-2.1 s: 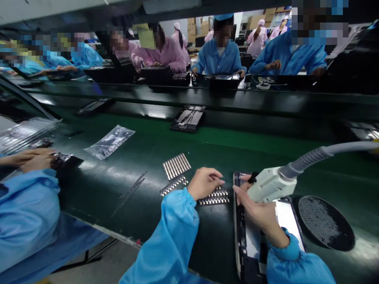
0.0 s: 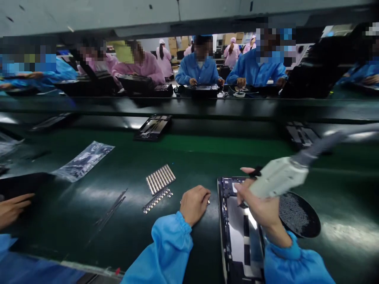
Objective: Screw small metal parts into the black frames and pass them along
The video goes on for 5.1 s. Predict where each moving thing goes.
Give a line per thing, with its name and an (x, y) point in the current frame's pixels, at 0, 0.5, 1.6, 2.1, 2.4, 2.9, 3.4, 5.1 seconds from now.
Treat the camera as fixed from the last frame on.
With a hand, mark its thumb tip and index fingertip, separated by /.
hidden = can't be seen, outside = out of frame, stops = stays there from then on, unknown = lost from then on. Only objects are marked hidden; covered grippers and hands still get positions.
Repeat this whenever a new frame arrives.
white electric screwdriver: (277, 178) (257, 177) (250, 180) (290, 187) (317, 192) (280, 191) (308, 190) (261, 195)
black frame with silver panels: (243, 230) (243, 230) (243, 230) (243, 230) (248, 223) (225, 130) (210, 126) (210, 126)
black frame with silver panels: (303, 136) (303, 136) (303, 136) (303, 136) (303, 136) (303, 136) (303, 136) (242, 134)
left hand: (209, 195)/(211, 195) (214, 199)/(215, 199) (214, 196)/(216, 196) (208, 199)/(218, 194) (251, 271)/(260, 271) (218, 149)/(219, 148) (265, 221)/(265, 219) (240, 155)/(245, 152)
right hand: (239, 183)/(243, 174) (228, 181)/(234, 172) (218, 186)/(223, 186) unknown

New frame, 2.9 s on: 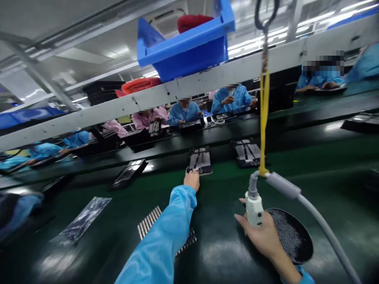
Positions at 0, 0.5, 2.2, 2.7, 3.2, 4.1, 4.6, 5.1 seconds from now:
white electric screwdriver: (255, 210) (271, 203) (240, 219) (246, 211) (276, 205) (335, 192) (337, 192) (326, 192)
black frame with silver panels: (200, 161) (181, 162) stops
black frame with silver panels: (248, 152) (248, 152) (231, 154) (224, 152) (222, 214) (230, 201) stops
round black screw tray: (288, 235) (288, 235) (288, 235) (288, 235) (288, 235) (292, 218) (288, 197) (282, 188)
left hand: (202, 178)/(204, 176) (255, 250)/(255, 247) (224, 179)/(229, 174) (217, 166)/(217, 159) (212, 262)/(224, 251) (307, 245)/(298, 194) (302, 221)/(284, 176) (293, 206)/(275, 169)
right hand: (236, 213)/(240, 210) (244, 211)/(248, 204) (225, 227)/(227, 219) (232, 217)/(230, 206) unknown

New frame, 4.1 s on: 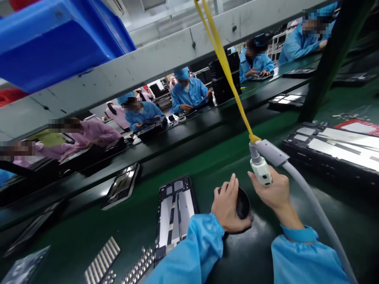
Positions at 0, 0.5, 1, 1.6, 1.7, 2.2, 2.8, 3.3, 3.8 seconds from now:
white electric screwdriver: (261, 171) (260, 172) (255, 173) (249, 173) (249, 174) (246, 173) (252, 171) (258, 168) (240, 182)
black frame with silver panels: (175, 217) (175, 217) (175, 217) (175, 217) (175, 217) (180, 223) (192, 266) (184, 278) (198, 268)
round black screw tray: (237, 204) (232, 185) (228, 178) (225, 183) (226, 195) (242, 221) stops
left hand: (251, 223)/(239, 180) (246, 202)/(228, 166) (240, 190)/(222, 161) (233, 177)/(220, 169) (224, 181)/(218, 184) (179, 178)/(179, 180) (190, 210)/(187, 208) (186, 252)/(184, 229) outside
right hand: (250, 172)/(252, 168) (249, 172)/(254, 176) (244, 173)/(249, 176) (242, 173)/(245, 172) (241, 173)/(243, 170) (241, 176)/(240, 169) (241, 175)/(248, 175) (240, 174)/(252, 175) (216, 191)/(223, 184)

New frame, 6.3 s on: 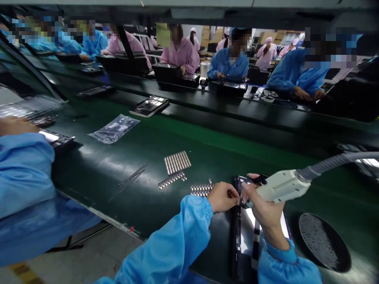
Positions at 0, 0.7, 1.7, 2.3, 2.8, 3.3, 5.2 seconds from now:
white electric screwdriver: (281, 187) (276, 189) outside (376, 223) (321, 199) (274, 178) (350, 216)
black frame with silver panels: (259, 230) (259, 230) (259, 230) (259, 230) (259, 230) (259, 230) (263, 189)
strip of small metal clips: (201, 189) (201, 189) (209, 190) (214, 190) (199, 185) stops
left hand: (239, 202)/(238, 200) (239, 202)/(237, 198) (217, 187)/(210, 180) (216, 183)/(215, 186) (230, 197)/(232, 198) (222, 184)/(225, 181) (253, 226)/(256, 214)
right hand: (244, 182)/(250, 173) (239, 184)/(245, 181) (333, 205)/(345, 207) (322, 200)/(331, 202) unknown

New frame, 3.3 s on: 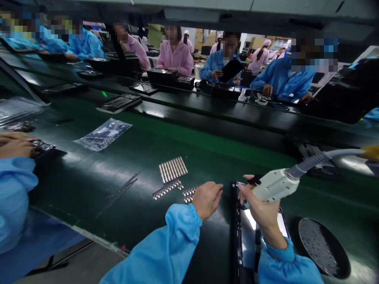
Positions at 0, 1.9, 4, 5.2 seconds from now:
white electric screwdriver: (274, 186) (350, 223) (331, 228) (368, 226)
black frame with silver panels: (258, 235) (267, 198) (256, 128) (256, 128)
black frame with silver panels: (314, 154) (314, 154) (254, 231) (279, 245)
left hand: (221, 191)/(223, 188) (254, 235)/(256, 221) (232, 246)/(237, 232) (253, 222)/(261, 220)
right hand: (240, 184)/(247, 178) (299, 207)/(305, 209) (300, 234)/(289, 208) (325, 209)/(332, 205)

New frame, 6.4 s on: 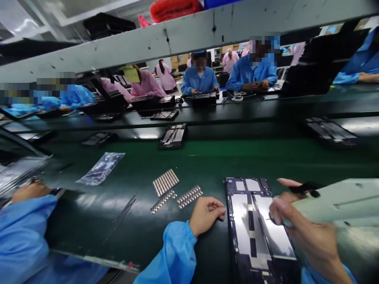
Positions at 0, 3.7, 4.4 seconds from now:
white electric screwdriver: (340, 204) (338, 180) (267, 176)
right hand: (278, 198)/(279, 184) (277, 179)/(285, 169) (233, 181)/(239, 172)

